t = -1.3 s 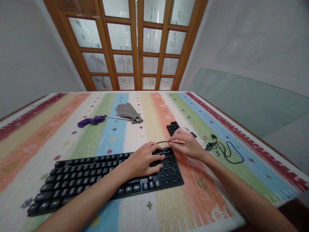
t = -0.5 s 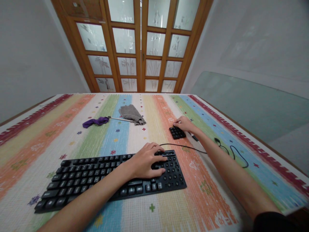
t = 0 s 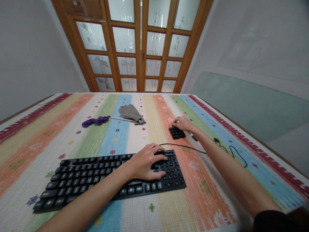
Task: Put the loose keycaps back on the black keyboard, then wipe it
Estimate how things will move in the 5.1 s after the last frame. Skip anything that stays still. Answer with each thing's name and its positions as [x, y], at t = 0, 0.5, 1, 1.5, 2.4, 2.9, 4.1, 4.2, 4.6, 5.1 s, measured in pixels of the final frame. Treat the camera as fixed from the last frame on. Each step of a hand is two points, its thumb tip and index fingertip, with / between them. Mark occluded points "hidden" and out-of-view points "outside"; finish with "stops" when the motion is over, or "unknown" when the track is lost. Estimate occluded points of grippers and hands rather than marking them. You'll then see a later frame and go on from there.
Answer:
black keycap: [174, 124] [171, 130] [167, 155] [169, 154] [169, 154] [170, 154] hidden hidden hidden hidden
right hand: [173, 124]/[173, 127] [170, 129]/[169, 130] [168, 155]/[168, 157] [169, 154]/[170, 157] [170, 154]/[170, 158] [172, 159]/[169, 156] [172, 159]/[171, 162] [172, 158]/[172, 163] [172, 156]/[176, 163] [180, 124]/[179, 125]

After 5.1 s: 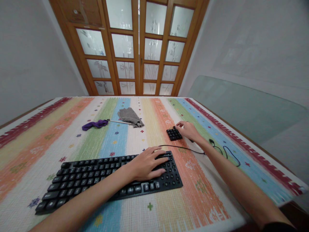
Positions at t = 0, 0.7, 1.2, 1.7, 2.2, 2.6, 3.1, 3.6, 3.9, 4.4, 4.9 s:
black keycap: [175, 127] [175, 124] [172, 149] [171, 155] [172, 156] [173, 156] [173, 157] [173, 157] [173, 157] [173, 157] [168, 158]
left hand: [164, 172]/[169, 161] [167, 170]/[169, 162] [167, 169]/[169, 161] [167, 171]/[172, 159] [167, 171]/[172, 159] [167, 172]/[173, 160] [168, 174]/[174, 160] [168, 174]/[174, 159] [167, 174]/[174, 159] [167, 173]/[173, 159] [156, 159]/[162, 153]
right hand: [176, 126]/[176, 127] [175, 124]/[173, 124] [172, 151]/[169, 152] [171, 157]/[168, 158] [172, 160]/[170, 158] [172, 159]/[169, 159] [173, 159]/[170, 160] [173, 158]/[175, 162] [173, 158]/[174, 161] [173, 159]/[174, 161] [176, 143]/[174, 144]

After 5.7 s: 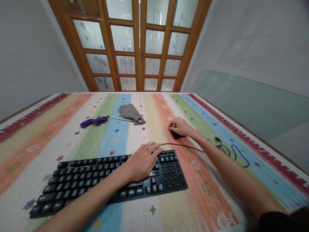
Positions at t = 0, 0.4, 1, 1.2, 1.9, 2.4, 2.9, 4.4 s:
black keycap: [169, 127] [168, 126] [168, 152] [165, 164] stops
left hand: [157, 159]/[164, 151] [157, 158]/[164, 151] [157, 157]/[165, 152] [157, 158]/[165, 153] [157, 165]/[165, 167] [156, 166]/[168, 168] [157, 163]/[165, 165] [158, 167]/[165, 168]
right hand: [169, 128]/[169, 129] [168, 127]/[168, 127] [168, 154]/[168, 152] [166, 165]/[165, 164] [164, 167]/[164, 164] [165, 165]/[165, 165] [164, 166]/[164, 163] [167, 164]/[166, 165]

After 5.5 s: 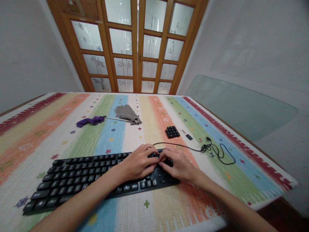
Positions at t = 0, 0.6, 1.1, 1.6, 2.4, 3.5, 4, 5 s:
black keycap: [168, 128] [168, 128] [168, 128] [168, 127] [164, 135] [162, 157] stops
left hand: [156, 165]/[160, 164] [156, 166]/[158, 166] [154, 161]/[159, 159] [154, 159]/[160, 154] [153, 158]/[158, 152] [156, 161]/[162, 161] [156, 165]/[165, 163] [156, 166]/[164, 163]
right hand: [161, 161]/[161, 162] [161, 161]/[160, 163] [170, 127]/[169, 129] [168, 127]/[167, 130] [165, 133]/[165, 136] [164, 162]/[161, 161] stops

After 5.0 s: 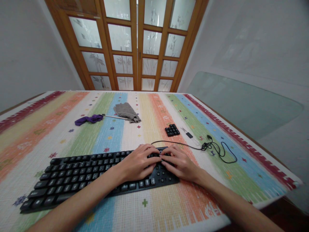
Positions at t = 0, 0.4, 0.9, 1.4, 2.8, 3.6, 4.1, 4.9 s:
black keycap: [170, 126] [170, 126] [170, 126] [170, 126] [170, 125] [166, 151] [165, 157] [167, 158]
right hand: [164, 162]/[159, 161] [164, 162]/[159, 160] [165, 161]/[163, 163] [163, 164]/[162, 167] [169, 125]/[170, 128] [166, 155]/[166, 154] [167, 162]/[163, 161] [169, 161]/[167, 165]

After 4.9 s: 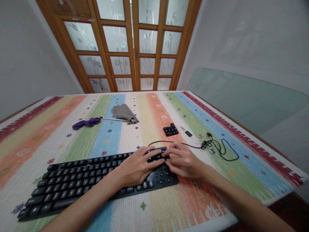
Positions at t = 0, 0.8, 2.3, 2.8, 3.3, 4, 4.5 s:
black keycap: [172, 124] [172, 124] [173, 124] [173, 129] [171, 156] [167, 156] [168, 163]
left hand: [153, 169]/[165, 163] [152, 169]/[166, 161] [148, 164]/[155, 162] [156, 165]/[162, 163] [162, 164]/[169, 159] [162, 165]/[169, 161] [162, 167]/[168, 165]
right hand: [167, 162]/[165, 167] [166, 161]/[171, 168] [173, 124]/[174, 127] [174, 128]/[174, 130] [170, 160]/[171, 156] [168, 161]/[167, 162] [169, 168]/[171, 173]

